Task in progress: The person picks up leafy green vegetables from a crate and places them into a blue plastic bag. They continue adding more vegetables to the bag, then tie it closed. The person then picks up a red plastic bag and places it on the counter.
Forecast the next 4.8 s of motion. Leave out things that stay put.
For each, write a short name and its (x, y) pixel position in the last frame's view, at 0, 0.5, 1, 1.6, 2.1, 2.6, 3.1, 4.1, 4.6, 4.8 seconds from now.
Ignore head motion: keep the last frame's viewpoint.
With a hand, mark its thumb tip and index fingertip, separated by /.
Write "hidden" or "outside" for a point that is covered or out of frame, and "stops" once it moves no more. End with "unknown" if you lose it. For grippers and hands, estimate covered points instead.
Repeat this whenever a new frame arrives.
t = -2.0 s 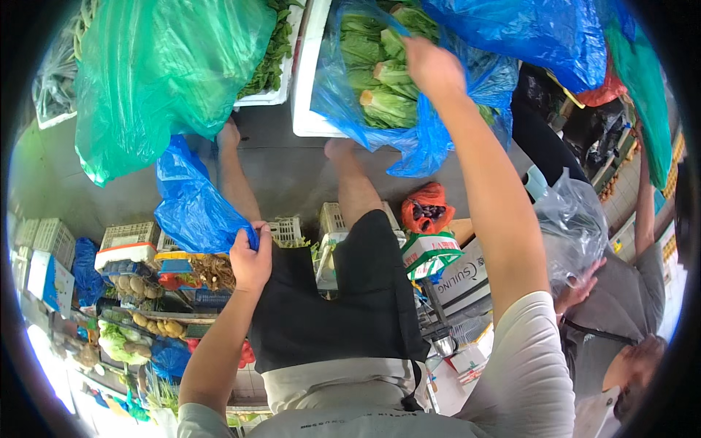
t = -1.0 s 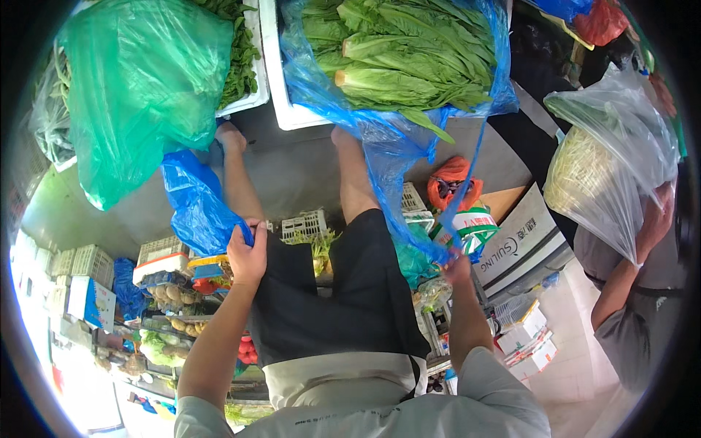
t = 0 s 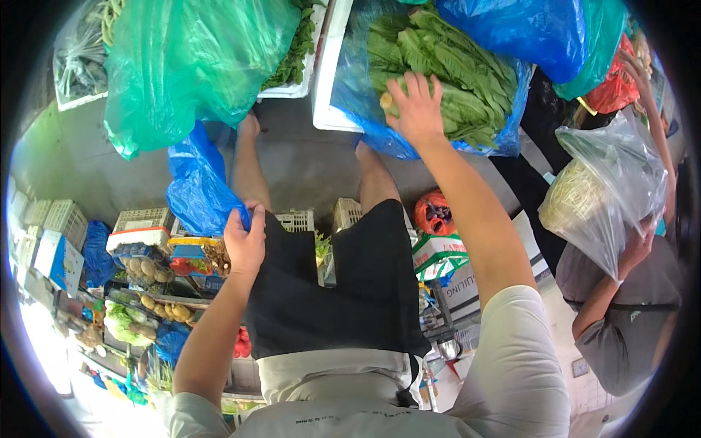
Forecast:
blue plastic carrier bag: (200, 188) (257, 232) (247, 217) (237, 220) (188, 270) (270, 130) (261, 149) (261, 158) (189, 264) (217, 169)
bunch of leafy lettuce: (433, 104) (425, 88) (455, 129) (326, 302) (283, 143) (315, 57) (295, 82) (316, 65) hidden hidden
bunch of leafy lettuce: (449, 53) (449, 53) (449, 53) (449, 53) (449, 53) (449, 53) (448, 64) (521, 156) (365, 137) (380, 148)
left hand: (258, 210)/(258, 212) (355, 286)/(357, 278) (291, 305)/(275, 288) (299, 354)/(300, 335) outside (187, 241)/(154, 193) (198, 288)/(163, 254) (252, 304)/(194, 207) (217, 305)/(184, 233) (245, 300)/(172, 183)
right hand: (392, 116)/(391, 81) (407, 115)/(428, 68) (449, 160)/(476, 115) (263, 191)/(250, 200) (299, 83)/(349, 79) (431, 86)/(409, 79) (405, 52)/(427, 13) (548, 183)/(599, 181) (563, 219)/(556, 154) (419, 187)/(519, 142)

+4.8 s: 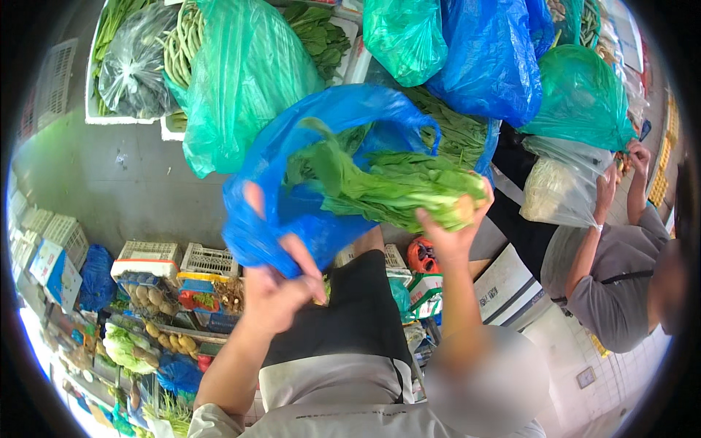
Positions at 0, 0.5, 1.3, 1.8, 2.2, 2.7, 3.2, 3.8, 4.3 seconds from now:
blue plastic carrier bag: (301, 192) (321, 169) (335, 176) (322, 170) (315, 171) (290, 184) (260, 171) (286, 185) (300, 183)
bunch of leafy lettuce: (394, 186) (336, 150) (353, 149) (336, 149) (323, 150) (297, 166) hidden hidden hidden
bunch of leafy lettuce: hidden (434, 140) (434, 140) (434, 140) (434, 140) (433, 146) (389, 137) (385, 150) (385, 150)
left hand: (313, 281)/(259, 199) (290, 285)/(201, 205) (319, 266)/(291, 225) (328, 260)/(302, 219) (332, 266)/(315, 228) (320, 268)/(306, 234) (247, 288)/(240, 256) (262, 288)/(252, 256) (276, 273)/(270, 242)
right hand: (418, 212)/(480, 176) (289, 215)/(280, 198) (432, 141)/(438, 104) (419, 162)/(438, 118) (428, 147)/(434, 118) (480, 172)/(475, 148) (377, 143)/(386, 118) (424, 160)/(457, 124) (418, 157)/(446, 124)

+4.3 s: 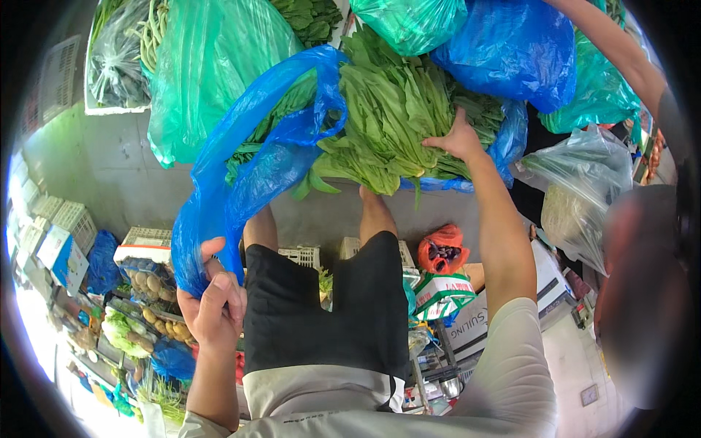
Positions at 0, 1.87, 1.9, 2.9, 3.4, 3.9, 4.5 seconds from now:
blue plastic carrier bag: (252, 170) (187, 184) (182, 186) (235, 169) (278, 158) (304, 178) (249, 176)
bunch of leafy lettuce: (378, 126) (378, 126) (378, 126) (378, 126) (391, 128) (468, 148) (537, 307)
bunch of leafy lettuce: (460, 115) (322, 158) (289, 153) (276, 152) (312, 134) (372, 170) hidden
left hand: (217, 275)/(216, 238) (229, 334)/(220, 296) (228, 337)/(219, 294) (143, 259)/(152, 263) (200, 264)/(206, 231) (161, 369)/(157, 249) (262, 377)/(223, 235)
right hand: (426, 143)/(460, 106) (335, 211)/(291, 194) (304, 206)/(265, 189) (391, 132)/(442, 114) (351, 147)/(390, 120) (416, 167)/(427, 145) (475, 221)/(441, 180)

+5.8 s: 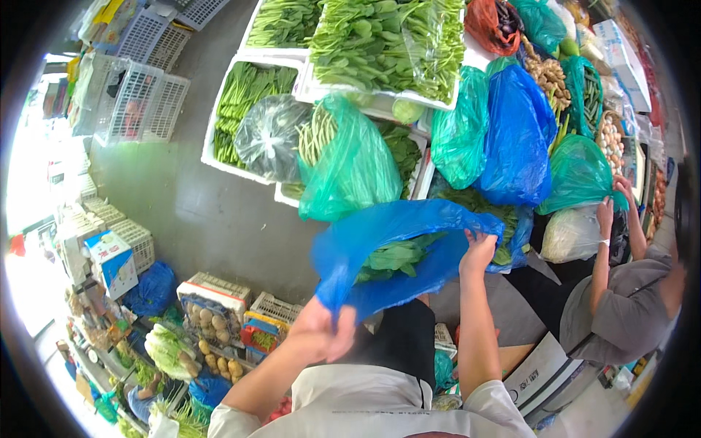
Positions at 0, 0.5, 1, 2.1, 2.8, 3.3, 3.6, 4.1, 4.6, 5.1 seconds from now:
blue plastic carrier bag: (394, 254) (394, 212) (393, 203) (382, 212) (374, 222) (371, 230) (386, 230) (392, 219) (378, 211) (366, 254)
bunch of leafy lettuce: (392, 260) (378, 201) (374, 201) (361, 196) (357, 202) (352, 204) (374, 207) (379, 202) (386, 202) hidden
bunch of leafy lettuce: hidden (476, 227) (476, 227) (476, 227) (476, 227) (476, 227) (474, 230) (486, 248) (421, 278) (377, 269)
left hand: (338, 345)/(352, 275) (316, 291)/(332, 260) (320, 272)/(327, 256) (351, 290)/(345, 272) (350, 294)/(342, 277) (355, 301)/(342, 285) (365, 302)/(353, 282) (335, 284)/(329, 258) (365, 339)/(346, 263) (394, 376)/(406, 319)
right hand: (494, 226)/(484, 215) (428, 218)/(462, 194) (417, 246)/(418, 235) (445, 234)/(446, 211) (455, 234)/(450, 203) (456, 222)/(451, 197) (456, 229)/(453, 203) (500, 261)/(497, 232) (465, 302)/(467, 252) (381, 232)/(374, 232)

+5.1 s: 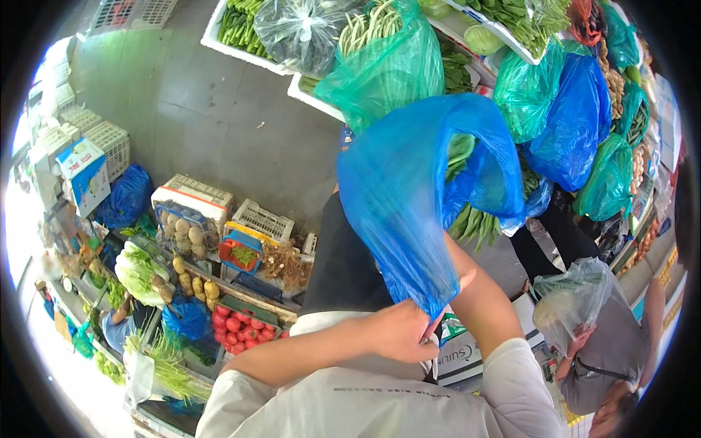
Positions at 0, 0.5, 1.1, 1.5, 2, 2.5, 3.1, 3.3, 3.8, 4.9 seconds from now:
blue plastic carrier bag: (422, 186) (458, 162) (499, 176) (529, 164) (469, 175) (505, 200) (512, 223) (516, 228) (486, 196) (482, 222)
bunch of leafy lettuce: (427, 208) (487, 159) (526, 184) hidden hidden hidden hidden hidden hidden hidden
small head of leafy lettuce: (476, 222) (476, 222) (484, 202) (521, 268) (428, 163) (506, 210) (515, 245) (531, 250) (492, 225) (481, 248)
left hand: (427, 342)/(456, 279) (414, 251)/(379, 169) (497, 287)/(473, 205) (463, 309)/(467, 213) (388, 307)/(415, 227) (398, 310)/(436, 238) (465, 310)/(488, 246) (500, 289)/(512, 230) (416, 234)/(407, 236) (417, 280)/(409, 273)
right hand: (435, 162)/(420, 158) (447, 170)/(434, 151) (481, 190)/(484, 190) (536, 239)/(516, 212) (417, 144)/(426, 148) (557, 199)/(523, 178) (489, 216)/(508, 232) (493, 231)/(511, 242) (494, 220)/(494, 221) (536, 231)/(555, 225)

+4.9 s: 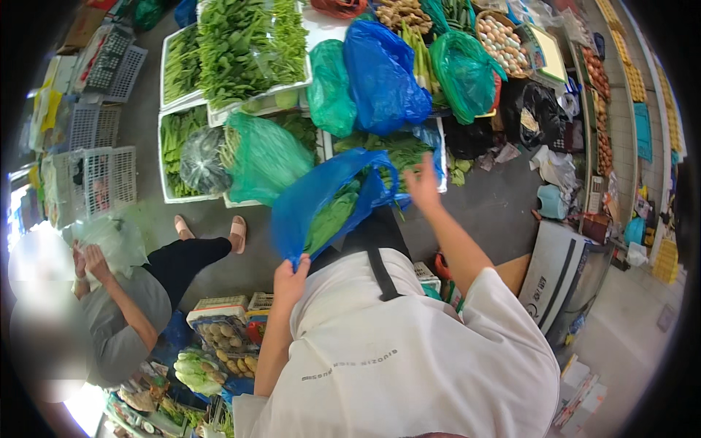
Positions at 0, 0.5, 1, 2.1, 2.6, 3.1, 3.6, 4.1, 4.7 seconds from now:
blue plastic carrier bag: (329, 203) (308, 215) (316, 203) (352, 185) (350, 182) (346, 191) (340, 190) (341, 187) (336, 189)
blue plastic crate liner: (429, 148) (429, 148) (429, 148) (429, 148) (429, 148) (429, 148) (430, 183) (440, 177) (431, 183)
small head of leafy lettuce: (332, 217) (315, 225) (324, 214) (344, 199) hidden hidden hidden hidden hidden
left hand: (306, 260)/(305, 260) (306, 255)/(299, 252) (313, 239)/(304, 240) (326, 208)/(310, 215) (340, 222)/(331, 221) (353, 244)/(338, 245) (368, 253)/(363, 254) (374, 240)/(373, 240) (375, 242)/(375, 244)
right hand: (407, 173)/(426, 154) (457, 102)/(463, 101) (466, 95)/(470, 101) (467, 239)/(466, 238) (457, 239)/(462, 235) (484, 183)/(484, 180) (425, 191)/(425, 188) (467, 149)/(481, 145) (402, 134)/(407, 123)

